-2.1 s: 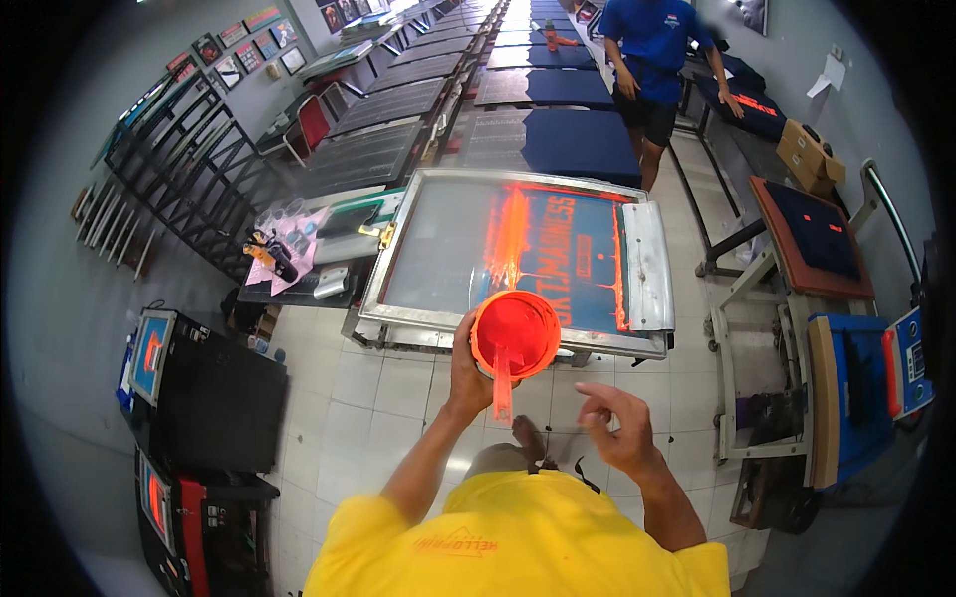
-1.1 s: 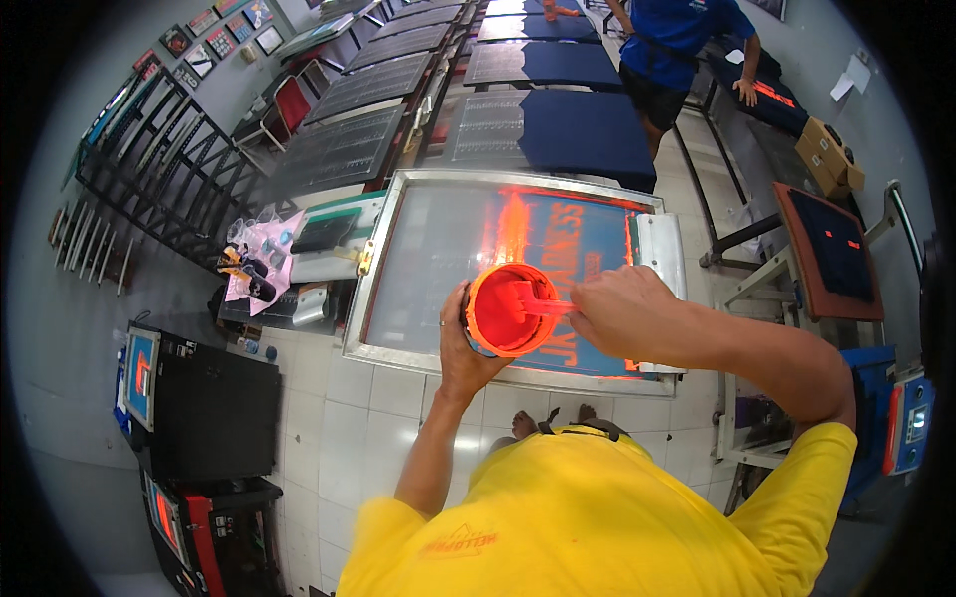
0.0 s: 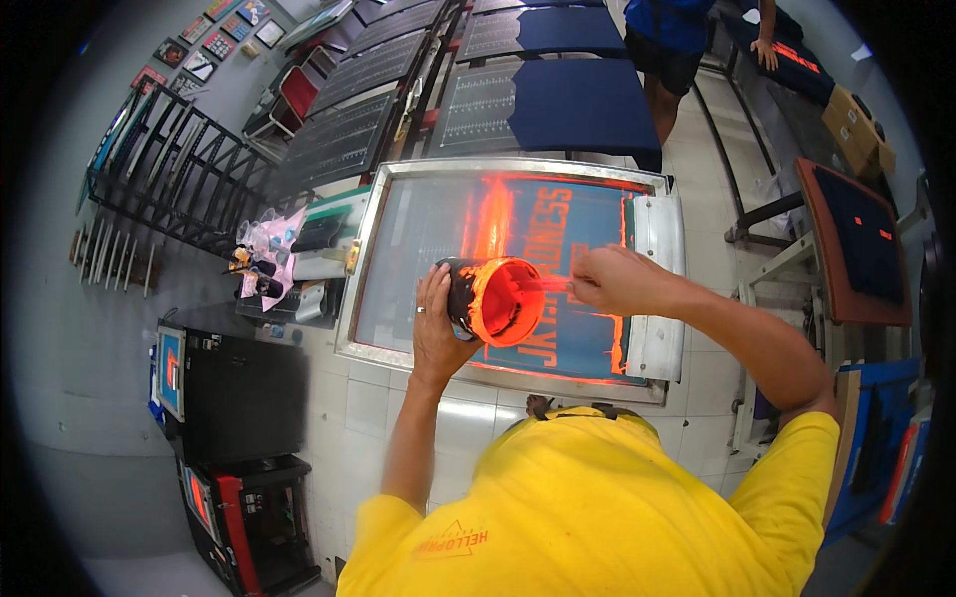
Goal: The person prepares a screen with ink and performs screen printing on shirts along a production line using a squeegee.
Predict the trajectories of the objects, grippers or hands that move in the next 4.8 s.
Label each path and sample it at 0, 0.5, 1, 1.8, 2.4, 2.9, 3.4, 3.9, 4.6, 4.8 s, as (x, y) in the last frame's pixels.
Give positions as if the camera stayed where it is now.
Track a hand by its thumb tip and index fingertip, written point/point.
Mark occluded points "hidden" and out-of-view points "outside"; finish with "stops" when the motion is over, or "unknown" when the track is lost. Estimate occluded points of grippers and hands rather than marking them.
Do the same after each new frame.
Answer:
black tub of orange ink: (493, 301) (490, 295) (480, 270) (461, 239) (451, 214) (436, 219) (419, 231) (405, 241) (410, 252) (410, 252)
ink-covered red spatula: (547, 284) (540, 306) (527, 280) (537, 226) (542, 202) (527, 207) (516, 268) (512, 336) (528, 264) (532, 230)
left hand: (493, 326)/(449, 276) (490, 319)/(455, 271) (483, 302)/(436, 253) (467, 276)/(420, 236) (466, 252)/(416, 216) (458, 245)/(410, 217) (440, 258)/(404, 232) (429, 266)/(393, 239) (431, 280)/(394, 251) (432, 285)/(393, 253)
right hand: (573, 287)/(594, 296) (565, 309)/(574, 332) (569, 288)/(574, 309) (579, 234)/(581, 255) (569, 210)/(570, 228) (560, 224)/(569, 226) (561, 282)/(569, 278) (571, 340)/(555, 327) (577, 236)/(556, 231) (580, 211)/(561, 203)

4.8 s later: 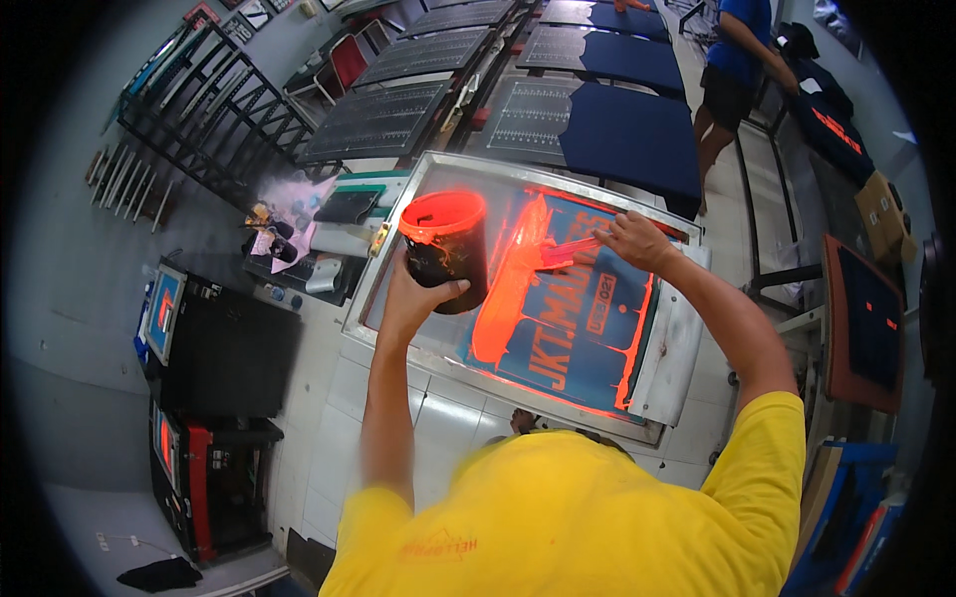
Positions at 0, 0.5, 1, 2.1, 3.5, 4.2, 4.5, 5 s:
black tub of orange ink: (445, 248) (450, 255) (452, 247) (476, 238) (482, 250) (480, 237) (481, 241) (471, 224)
ink-covered red spatula: (563, 251) (568, 225) (541, 300) (557, 249) (530, 307) (548, 271) (561, 242) (563, 223)
left hand: (462, 286)/(426, 245) (469, 291)/(431, 250) (473, 283)/(427, 244) (475, 275)/(442, 221) (478, 266)/(448, 222) (489, 278)/(443, 227) (486, 283)/(446, 231) (483, 261)/(447, 215)
right hand: (614, 242)/(598, 230) (611, 246)/(602, 230) (590, 331)/(578, 307) (639, 274)/(639, 274) (567, 329)/(575, 356) (588, 302)/(589, 333) (600, 275)/(599, 304) (583, 253)/(582, 272)

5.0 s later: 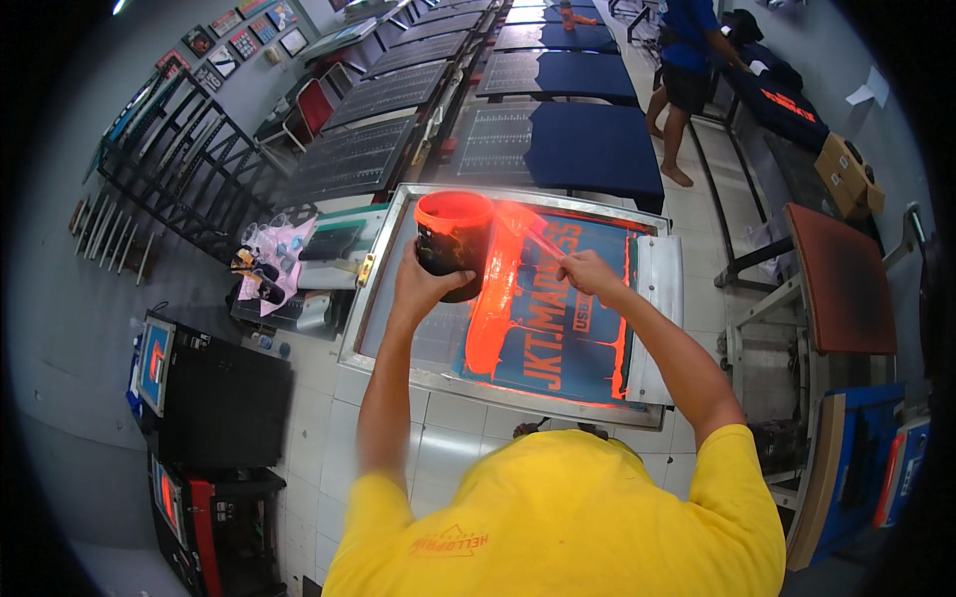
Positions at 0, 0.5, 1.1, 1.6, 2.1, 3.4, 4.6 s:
black tub of orange ink: (453, 243) (425, 235) (402, 242) (406, 253) (404, 259) (457, 281) (452, 240)
ink-covered red spatula: (538, 234) (516, 257) (510, 326) (515, 363) (523, 360) (515, 285) (551, 238)
left hand: (469, 275)/(429, 238) (446, 265)/(411, 234) (424, 269)/(393, 243) (427, 280)/(392, 253) (429, 292)/(383, 257) (452, 305)/(424, 256) (455, 278)/(420, 232)
right hand: (560, 259)/(562, 277) (548, 293)/(551, 292) (550, 367)/(557, 364) (561, 386)/(577, 367) (580, 361)/(591, 348) (533, 295)/(554, 309) (582, 255)/(583, 278)

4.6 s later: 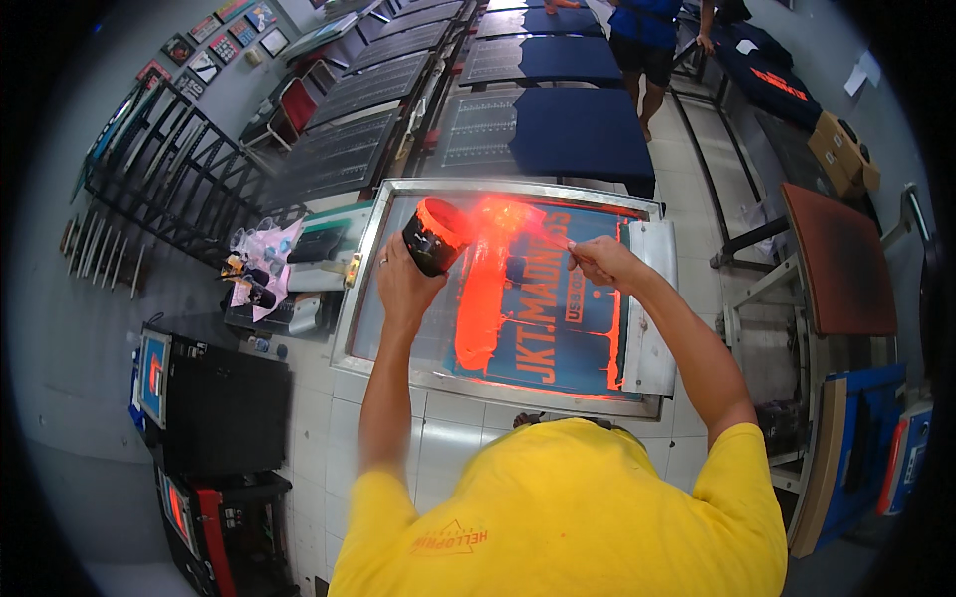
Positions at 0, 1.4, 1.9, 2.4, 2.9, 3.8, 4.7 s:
black tub of orange ink: (436, 236) (431, 242) (411, 251) (406, 256) (408, 257) (411, 272) (388, 331)
ink-covered red spatula: (538, 228) (511, 350) (532, 322) (601, 245) (600, 261) (608, 344) (627, 302)
left hand: (442, 274)/(402, 230) (439, 268)/(423, 240) (431, 281)/(403, 247) (429, 288)/(399, 251) (430, 292)/(398, 254) (435, 310)/(395, 268) (438, 370)/(384, 333)
right hand: (570, 244)/(572, 268) (581, 368)/(585, 368) (585, 336)/(586, 349) (637, 274)/(635, 288) (639, 305)/(639, 308) (655, 326)/(679, 329) (698, 295)/(717, 312)

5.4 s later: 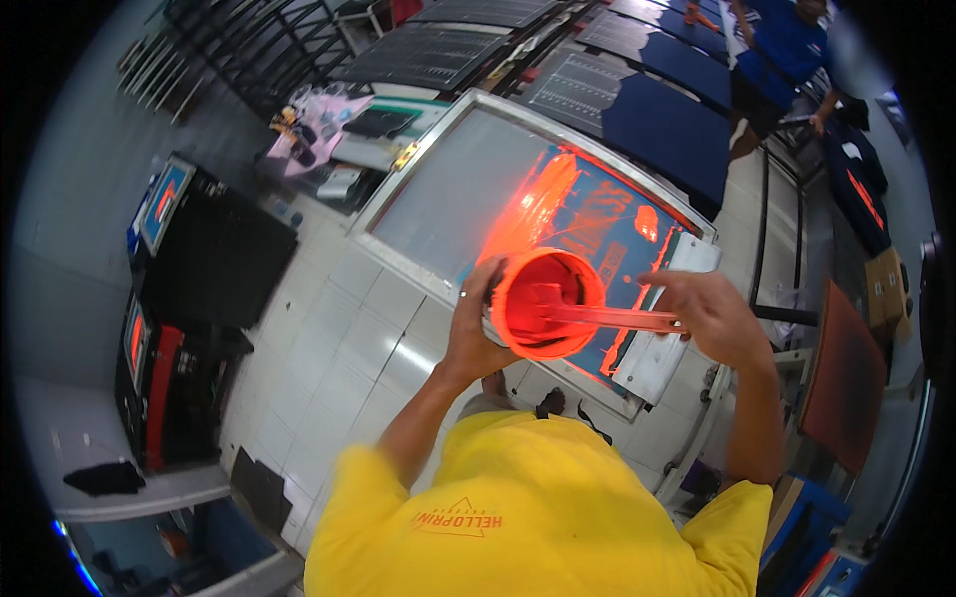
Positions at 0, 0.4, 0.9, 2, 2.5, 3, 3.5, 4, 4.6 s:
black tub of orange ink: (544, 304) (338, 365) (378, 358) (455, 308) (455, 308) (455, 308) (455, 308) (455, 308) hidden
ink-covered red spatula: (590, 313) (336, 337) (379, 330) (458, 302) (458, 302) (458, 302) (458, 302) (458, 302) hidden
left hand: (539, 342)/(499, 265) (384, 385)/(342, 366) (405, 377)/(374, 365) (461, 359)/(442, 351) (371, 375)/(392, 372) (325, 373)/(350, 353) (438, 423)/(488, 389) (483, 436)/(544, 392) (447, 435)/(500, 360)
right hand: (667, 289)/(653, 301) (583, 369)/(570, 351) (482, 440)/(488, 436) (501, 433)/(506, 437) (471, 450)/(475, 451) (468, 428)/(473, 432) (496, 417)/(500, 396) (564, 413)/(546, 390) (524, 467)/(502, 438)

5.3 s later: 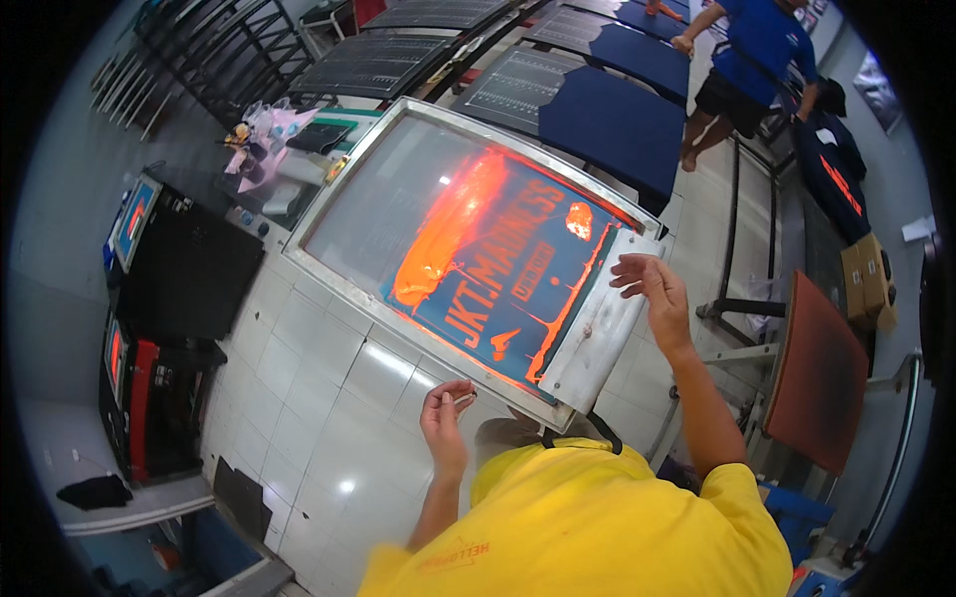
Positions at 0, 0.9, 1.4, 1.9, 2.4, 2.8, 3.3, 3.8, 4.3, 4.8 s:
metal-framed printing screen: (474, 254) (468, 250) (488, 241) (590, 147) (566, 170) (522, 231) (510, 245) (508, 243) (506, 246) (506, 251)
aluminium squeegee: (602, 321) (587, 323) (611, 313) (692, 237) (672, 258) (643, 298) (625, 306) (623, 307) (621, 312) (618, 314)
left hand: (448, 394)/(460, 384) (465, 398)/(466, 398) (491, 390)/(494, 388) (617, 258)/(597, 259) (583, 293)/(566, 293) (548, 368)/(540, 372) (526, 382)/(520, 386) (522, 382)/(517, 385) (515, 394)/(509, 391) (511, 395)/(502, 394)
right hand: (650, 261)/(623, 260) (595, 191)/(588, 188) (607, 174)/(597, 173) (705, 128)/(696, 122) (679, 138)/(669, 135) (631, 167)/(620, 167) (616, 178)/(605, 177) stops

